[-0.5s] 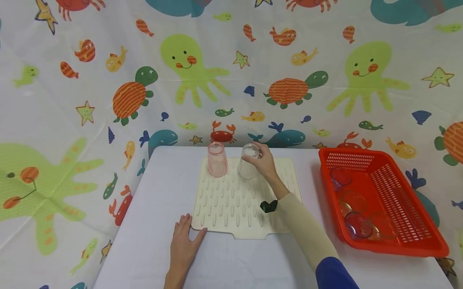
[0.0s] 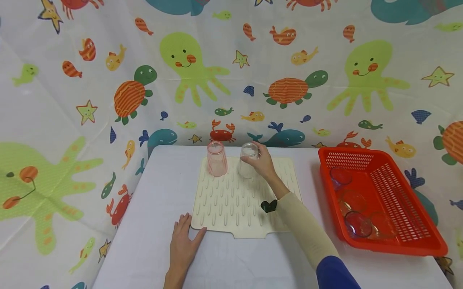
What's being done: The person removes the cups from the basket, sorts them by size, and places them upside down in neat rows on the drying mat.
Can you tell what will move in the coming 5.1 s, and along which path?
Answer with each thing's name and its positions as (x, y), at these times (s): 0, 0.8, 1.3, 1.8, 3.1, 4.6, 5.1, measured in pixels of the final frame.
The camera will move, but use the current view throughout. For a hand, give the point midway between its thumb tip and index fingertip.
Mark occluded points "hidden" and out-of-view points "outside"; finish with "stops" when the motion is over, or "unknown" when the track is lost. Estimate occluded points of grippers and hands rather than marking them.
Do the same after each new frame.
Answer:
right hand: (243, 150) (248, 144) (258, 139) (284, 136) (339, 151) (339, 175) (339, 176)

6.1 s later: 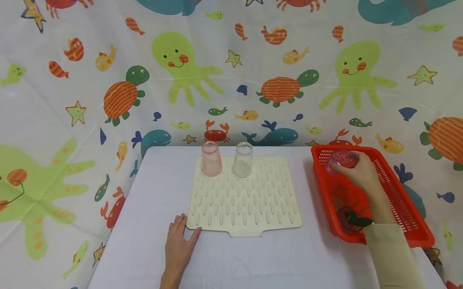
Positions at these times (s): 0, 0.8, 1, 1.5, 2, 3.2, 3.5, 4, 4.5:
small blue transparent cup: (342, 161) (315, 160) (305, 164) (285, 173) (269, 186) (249, 207) (249, 210) (248, 213) (246, 214)
left hand: (188, 224) (188, 224) (188, 224) (187, 223) (188, 221) (241, 209) (243, 212) stops
right hand: (340, 158) (312, 159) (303, 163) (282, 174) (265, 186) (243, 209) (242, 212) (242, 216) (242, 217)

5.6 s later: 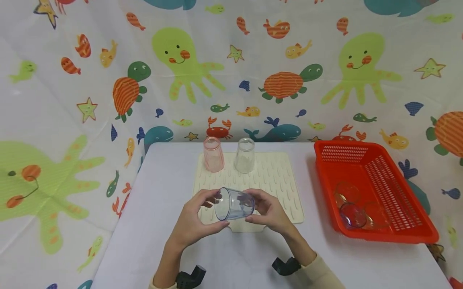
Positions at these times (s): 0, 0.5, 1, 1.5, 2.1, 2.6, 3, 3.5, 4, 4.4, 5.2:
small blue transparent cup: (234, 204) (231, 205) (226, 195) (226, 179) (221, 176) (216, 176) stops
left hand: (221, 207) (219, 214) (212, 213) (192, 217) stops
right hand: (240, 206) (236, 201) (229, 190) (228, 175) (218, 170) (211, 170) (208, 172) (208, 172) (212, 167) (225, 163) (255, 162)

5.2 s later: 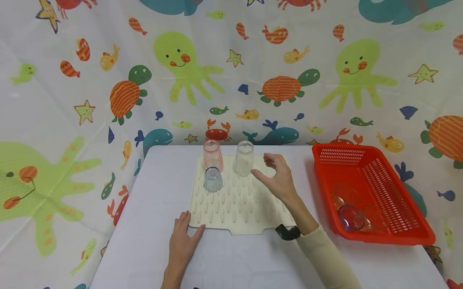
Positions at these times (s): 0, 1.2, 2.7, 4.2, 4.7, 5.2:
yellow-green transparent cup: (344, 197) hidden (344, 195) (347, 186) (352, 180) (335, 182)
right hand: (254, 164) (328, 168) (345, 194) (350, 185) (353, 178) (336, 181)

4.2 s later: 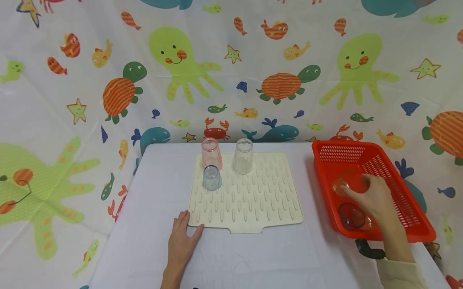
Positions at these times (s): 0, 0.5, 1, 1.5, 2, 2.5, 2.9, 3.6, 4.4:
yellow-green transparent cup: (348, 184) (353, 178) (336, 180) (315, 186) (294, 191) (276, 196) (268, 197) (256, 207) (252, 215)
left hand: (190, 220) (191, 220) (190, 221) (190, 220) (190, 220) (190, 220) (191, 215) (239, 211) (249, 217)
right hand: (351, 183) (354, 176) (337, 179) (312, 185) (291, 193) (271, 199) (262, 200) (250, 211) (246, 220)

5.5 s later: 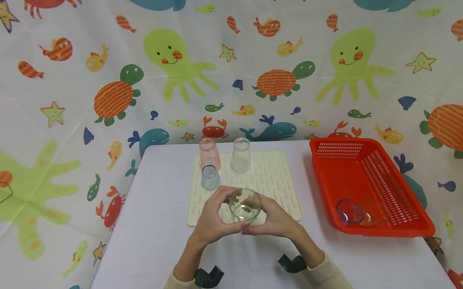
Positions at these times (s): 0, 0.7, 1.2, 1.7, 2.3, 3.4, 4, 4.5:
yellow-green transparent cup: (245, 206) (240, 209) (244, 206) (242, 200) (251, 181) (243, 178) stops
left hand: (242, 207) (230, 208) (231, 208) (230, 209) (201, 213) (187, 218) (188, 218) unknown
right hand: (237, 217) (245, 216) (250, 206) (247, 194) (251, 178) (239, 173) stops

